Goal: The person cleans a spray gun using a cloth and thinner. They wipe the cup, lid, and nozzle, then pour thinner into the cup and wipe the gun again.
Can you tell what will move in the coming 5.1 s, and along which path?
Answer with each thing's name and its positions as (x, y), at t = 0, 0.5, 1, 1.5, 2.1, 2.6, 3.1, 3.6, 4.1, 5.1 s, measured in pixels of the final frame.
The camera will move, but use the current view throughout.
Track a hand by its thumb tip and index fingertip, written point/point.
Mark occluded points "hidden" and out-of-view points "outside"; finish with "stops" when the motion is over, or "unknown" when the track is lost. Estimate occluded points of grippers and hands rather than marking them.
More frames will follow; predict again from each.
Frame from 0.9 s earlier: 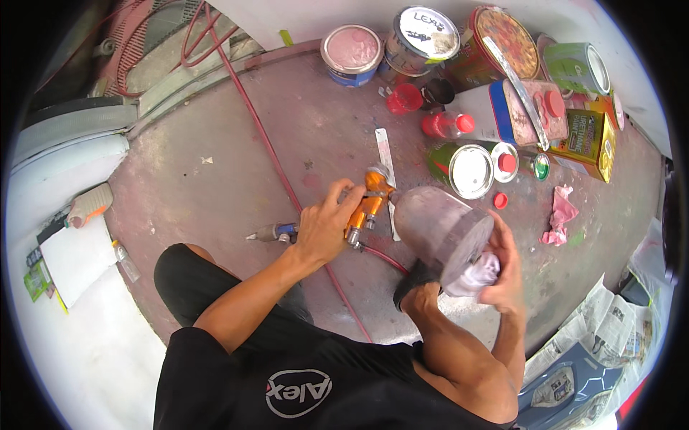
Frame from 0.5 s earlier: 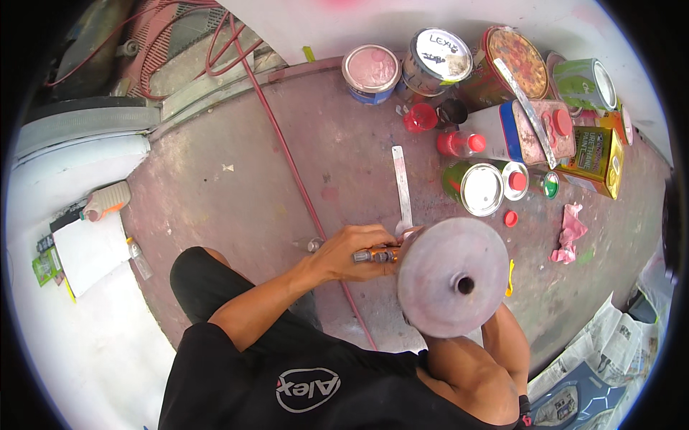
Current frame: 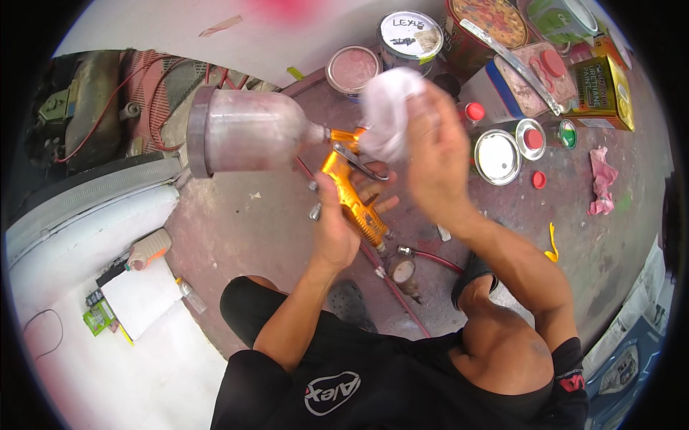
orange spray gun with gray cup: (332, 145) (305, 141) (319, 165) (328, 187) (353, 194) (325, 193) (340, 196) (323, 184) (326, 196) (322, 144)
white wiping cloth: (388, 111) (340, 199) (408, 200) (387, 164) (417, 128) (363, 179) (412, 139) (360, 204) (417, 198) (349, 169)
left hand: (322, 176)/(364, 152) (246, 203)/(323, 140) (318, 169)/(325, 135) (339, 164)/(356, 160) (354, 190)/(363, 182) (328, 181)/(342, 175) (329, 179)/(343, 183) (341, 175)/(342, 180) (329, 183)/(327, 179) (317, 176)/(338, 158)
right hand: (407, 103)/(391, 88) (345, 225)/(337, 163) (409, 219)/(371, 169) (390, 177)/(390, 134) (413, 118)/(396, 126) (374, 189)/(358, 165) (397, 181)/(387, 147) (379, 211)/(351, 190) (409, 221)/(406, 194) (362, 210)/(352, 178)

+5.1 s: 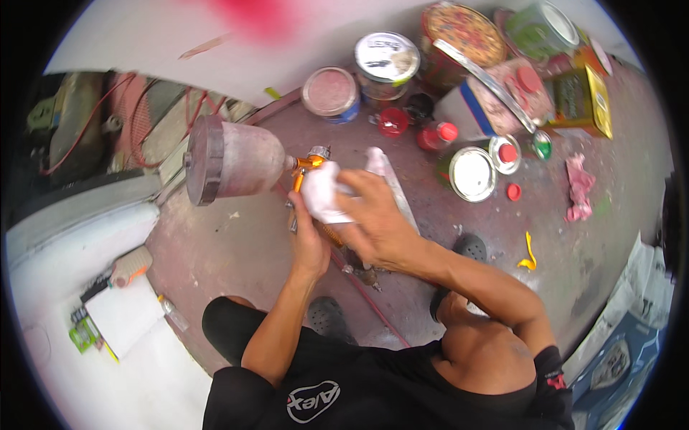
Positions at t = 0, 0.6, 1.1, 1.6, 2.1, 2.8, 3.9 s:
orange spray gun with gray cup: (298, 169) (323, 195) (295, 187) (288, 149) (304, 136) stops
white wiping cloth: (324, 193) (391, 145) (475, 180) (494, 191) (498, 207) (441, 201) (549, 224)
left hand: (294, 199)/(315, 181) (292, 211)/(319, 189) (284, 200)/(301, 178) (302, 145)/(299, 145) (320, 132)/(307, 131) (359, 161)/(436, 124) (525, 274)/(550, 237)
right hand: (338, 233)/(327, 202) (394, 157)/(390, 143) (479, 167)/(472, 169) (497, 197)/(500, 171) (510, 201)/(506, 182) (445, 243)/(455, 196) (563, 223)/(541, 210)

